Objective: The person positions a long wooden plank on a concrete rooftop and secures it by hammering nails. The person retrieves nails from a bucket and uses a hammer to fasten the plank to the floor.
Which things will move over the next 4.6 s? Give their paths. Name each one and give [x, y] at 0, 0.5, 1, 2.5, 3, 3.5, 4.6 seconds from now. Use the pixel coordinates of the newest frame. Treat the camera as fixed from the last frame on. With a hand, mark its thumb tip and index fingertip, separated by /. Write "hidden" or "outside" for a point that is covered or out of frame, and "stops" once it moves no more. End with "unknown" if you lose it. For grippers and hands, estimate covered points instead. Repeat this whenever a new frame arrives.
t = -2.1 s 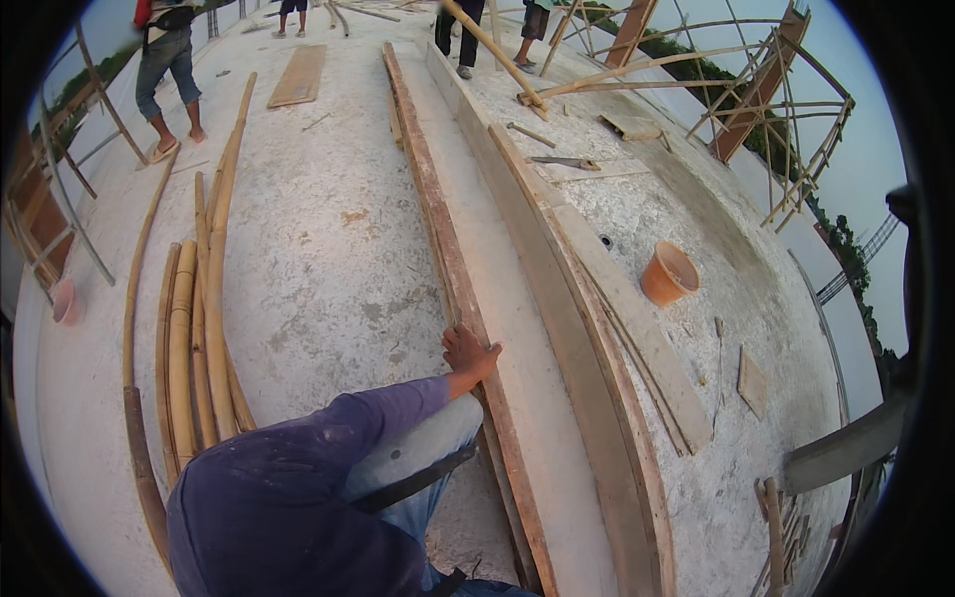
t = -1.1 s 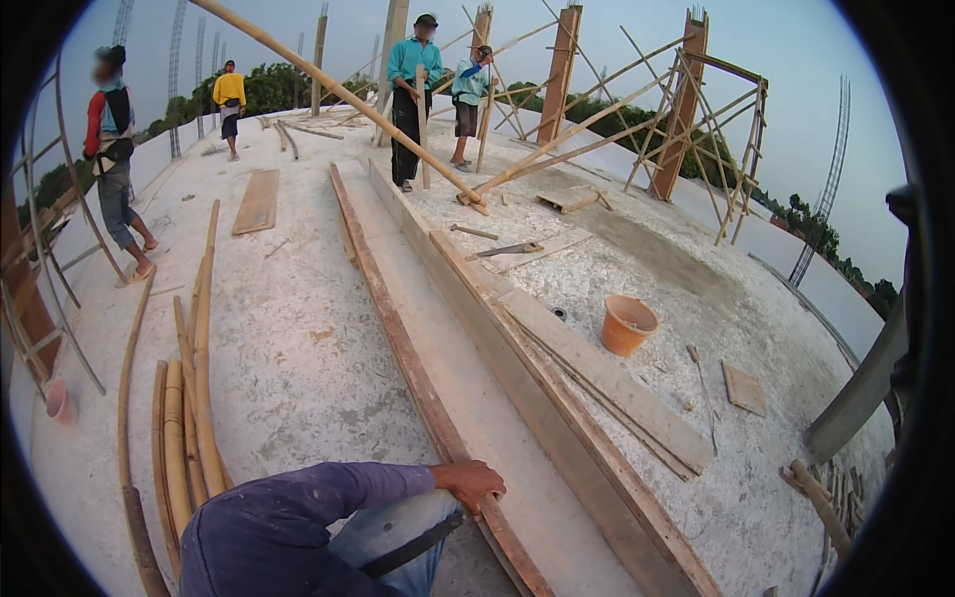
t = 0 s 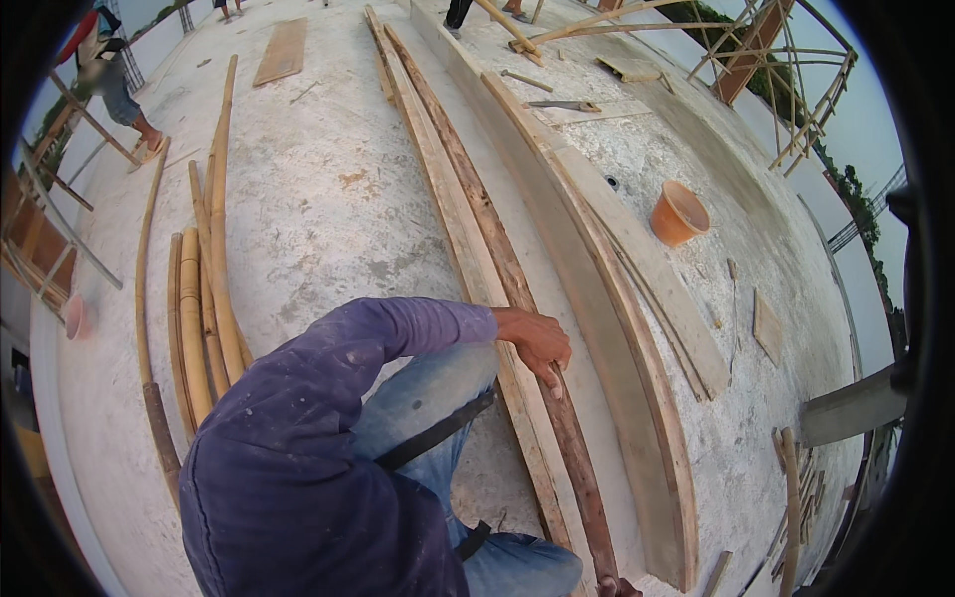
long rough reddish-brown wooden beam: [522, 306] [518, 288] [506, 298] [536, 442] [558, 317] [525, 144] [609, 66]
left hand: [549, 399]/[540, 366] [497, 206]/[471, 182] [465, 189]/[462, 202] [490, 200]/[491, 209] [555, 308]/[544, 326] [510, 334]/[481, 283] [602, 170]/[608, 149]
right hand: [609, 588]/[607, 589] outside/[603, 593] outside outside/[645, 596] [566, 389]/[609, 371] [543, 397]/[579, 416] [804, 430]/[808, 417]

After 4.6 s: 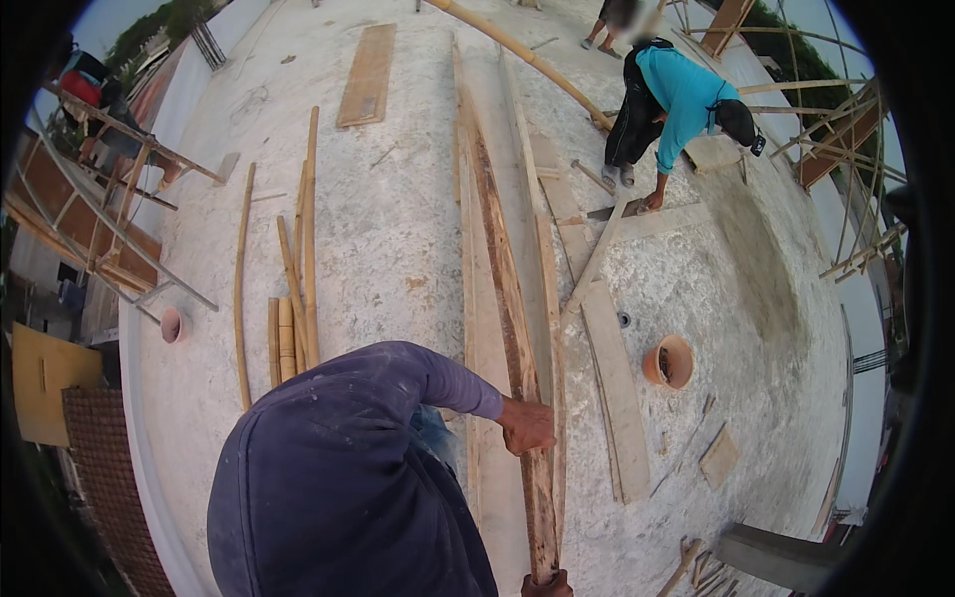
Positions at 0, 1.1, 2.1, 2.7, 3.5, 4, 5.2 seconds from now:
long rough reddish-brown wooden beam: [531, 418] [546, 288] [534, 172] [531, 176] [514, 168] stops
left hand: [521, 437]/[526, 433] [496, 297]/[500, 284] [506, 202]/[505, 192] [517, 198]/[517, 191] [416, 170]/[429, 164] [421, 191]/[415, 201] [416, 301]/[410, 304]
right hand: [528, 576]/[549, 574] [580, 367]/[601, 357] [597, 241]/[617, 234] [462, 252]/[481, 261] [463, 217]/[468, 231] [384, 300]/[384, 313] [477, 429]/[478, 431]

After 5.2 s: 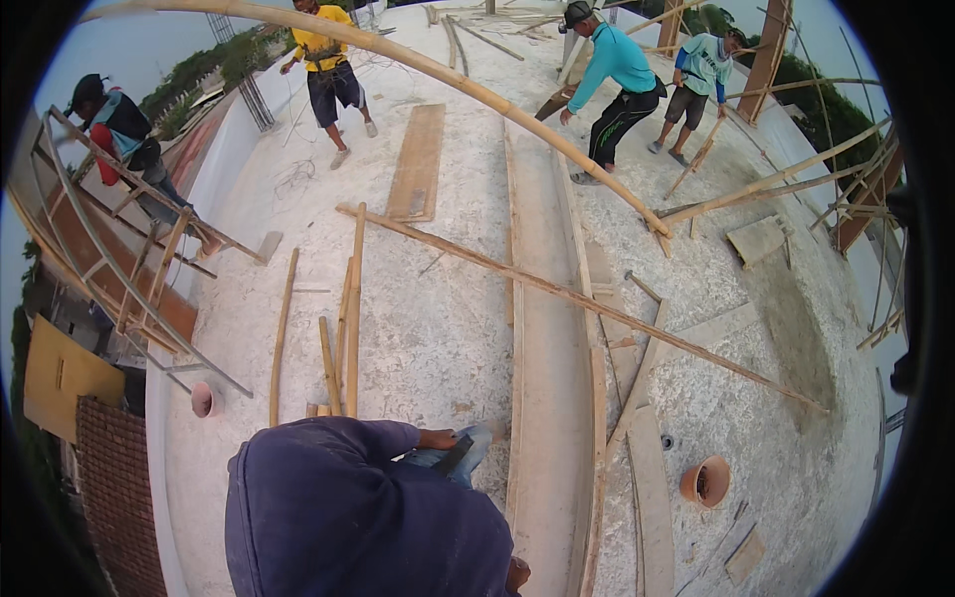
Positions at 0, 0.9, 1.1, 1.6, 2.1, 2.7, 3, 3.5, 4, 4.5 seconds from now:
long rough reddish-brown wooden beam: [560, 291] [560, 291] [560, 291] [560, 291] [563, 307] [493, 359] [499, 394] [495, 417] [474, 436] [475, 435]
left hand: [464, 445]/[457, 441] [478, 437]/[455, 427] [476, 421]/[456, 418] [472, 427]/[450, 421] [468, 427]/[446, 426] [483, 361]/[491, 379] [509, 403]/[508, 416] [494, 404]/[493, 411] [418, 393]/[414, 381] [364, 376]/[363, 369]
right hand: [512, 556]/[512, 557] [508, 491]/[512, 493] [529, 467]/[534, 470] [583, 337]/[597, 318] [610, 340]/[611, 329] [543, 464]/[556, 458] [539, 525]/[556, 517] [486, 509]/[503, 507] [452, 491]/[465, 490] [452, 479]/[474, 480]

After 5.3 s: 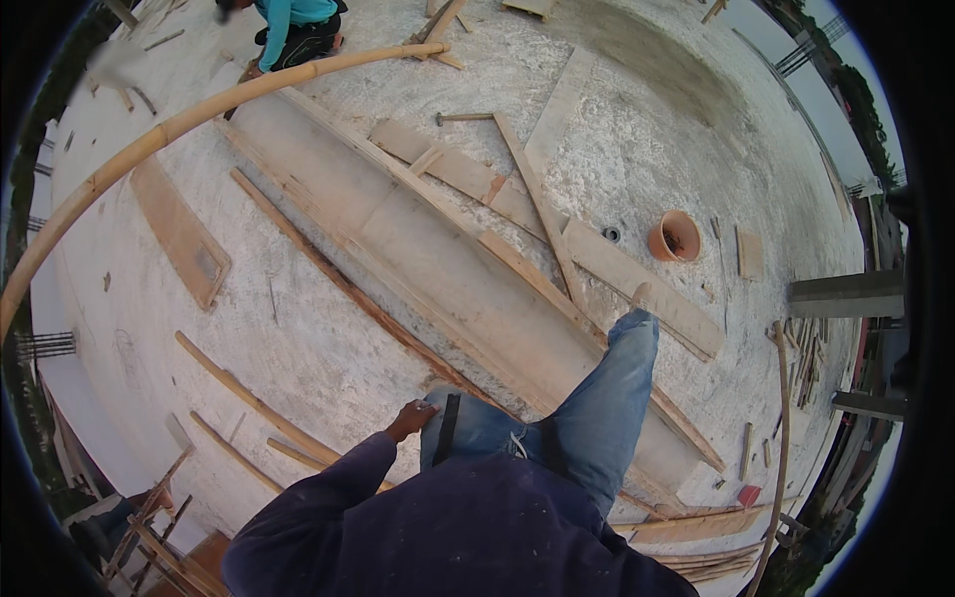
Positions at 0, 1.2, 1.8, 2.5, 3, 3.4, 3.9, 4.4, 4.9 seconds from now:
orange plastic bucket of nails: [675, 237] [674, 242] [584, 138] [553, 112] stops
short pale wooden plank: [543, 209] [543, 209] [543, 209] [539, 203] [573, 149] [631, 60] [656, 104] [548, 194] [457, 189]
left hand: [438, 405]/[428, 406] [597, 432]/[593, 446] [557, 354]/[558, 369] [546, 234]/[521, 240] [574, 222]/[545, 219] [651, 175]/[619, 166] [695, 202]/[652, 201] [676, 288]/[641, 312] [553, 236]/[525, 258]
right hand: [585, 468]/[590, 466] [673, 258]/[669, 259] [604, 153]/[605, 155] [533, 223]/[549, 213] [558, 125]/[554, 128] [635, 25]/[612, 30] [628, 62]/[614, 73] [510, 181]/[506, 188] [465, 171]/[465, 173]

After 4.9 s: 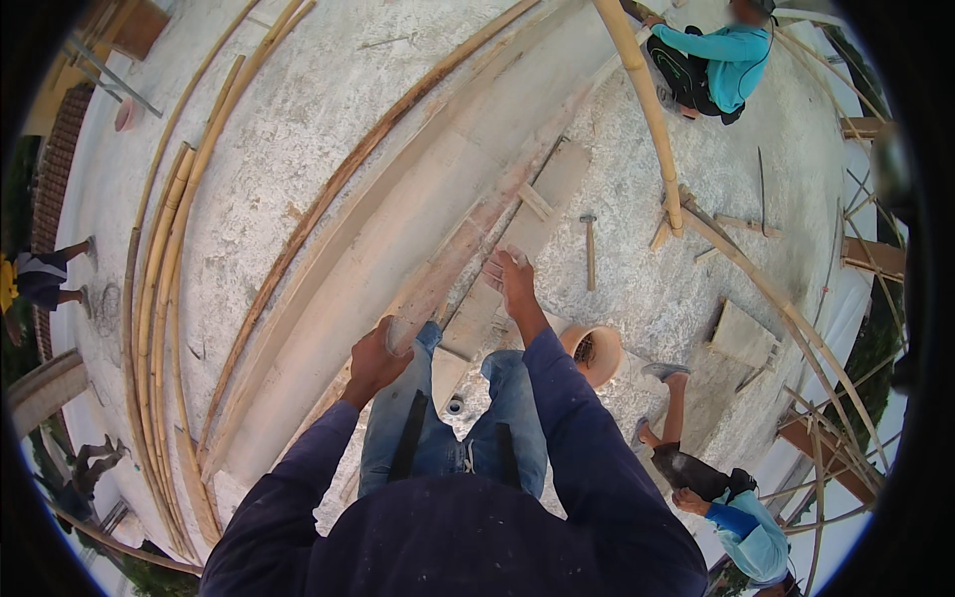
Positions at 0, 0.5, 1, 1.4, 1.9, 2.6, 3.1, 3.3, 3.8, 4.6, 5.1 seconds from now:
orange plastic bucket of nails: [592, 354] [592, 354] [592, 354] [592, 354] [592, 354] [592, 354] [592, 354] [592, 354] [592, 354] [604, 341] [641, 271]
short pale wooden plank: [470, 239] [525, 235] [526, 206] [511, 178] [502, 177] [513, 172] [508, 170] [508, 176] [500, 178] [484, 175] [478, 170]
left hand: [413, 352]/[390, 318] [475, 340]/[470, 326] [479, 303]/[459, 270] [470, 238]/[456, 216] [462, 239]/[448, 219] [489, 217]/[472, 200] [478, 213]/[466, 202] [482, 212]/[465, 201] [475, 215]/[453, 197] [460, 217]/[442, 195] [455, 214]/[439, 193]
right hand: [498, 248]/[503, 248] [546, 223]/[529, 227] [534, 157]/[540, 171] [525, 137]/[535, 141] [513, 136]/[525, 141] [511, 144]/[535, 146] [532, 157]/[541, 157] [565, 201]/[582, 200] [580, 260]/[595, 254] [619, 331]/[617, 327] [659, 248]/[662, 233]

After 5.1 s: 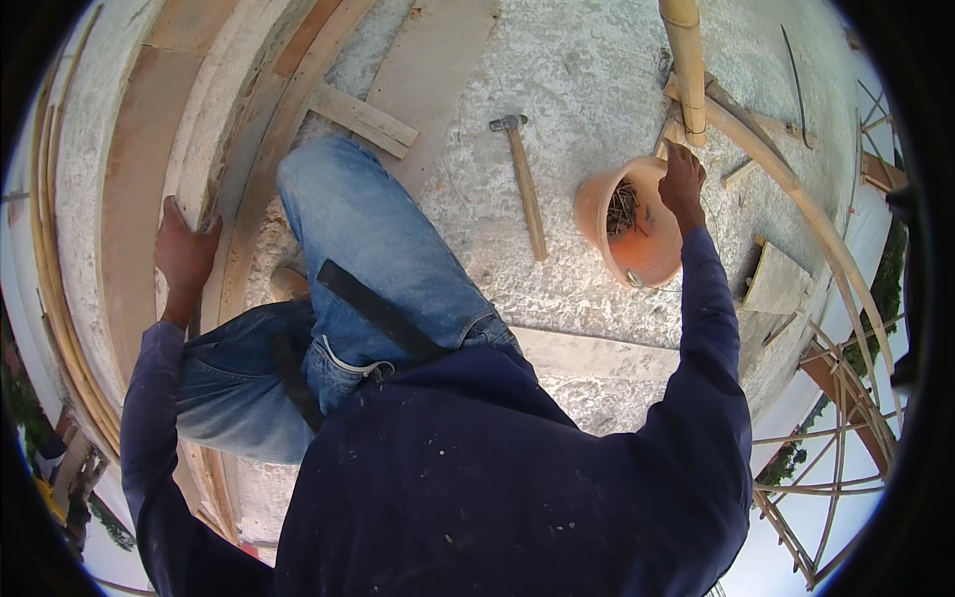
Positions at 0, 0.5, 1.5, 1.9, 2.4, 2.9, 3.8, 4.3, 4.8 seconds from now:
orange plastic bucket of nails: [633, 221] [587, 221] stops
short pale wooden plank: [206, 127] [218, 106] [218, 93] [214, 102] [211, 107] [210, 107] [205, 134] [231, 124] [230, 124]
small metal nail: hidden hidden hidden hidden hidden hidden hidden [609, 192] [404, 101]
left hand: [212, 217]/[172, 198] [207, 217]/[167, 195] [207, 212]/[172, 199] [208, 213]/[174, 202] [208, 212]/[175, 200] [209, 213]/[175, 202] [217, 216]/[173, 196] [228, 208]/[191, 201] [232, 201]/[206, 191]
right hand: [666, 172]/[668, 143] [581, 238]/[595, 225] [547, 195]/[554, 182] [567, 234]/[572, 232] [552, 200]/[562, 202] [547, 196]/[559, 200] [556, 189]/[554, 195] [611, 180]/[598, 179] [410, 117]/[409, 93]

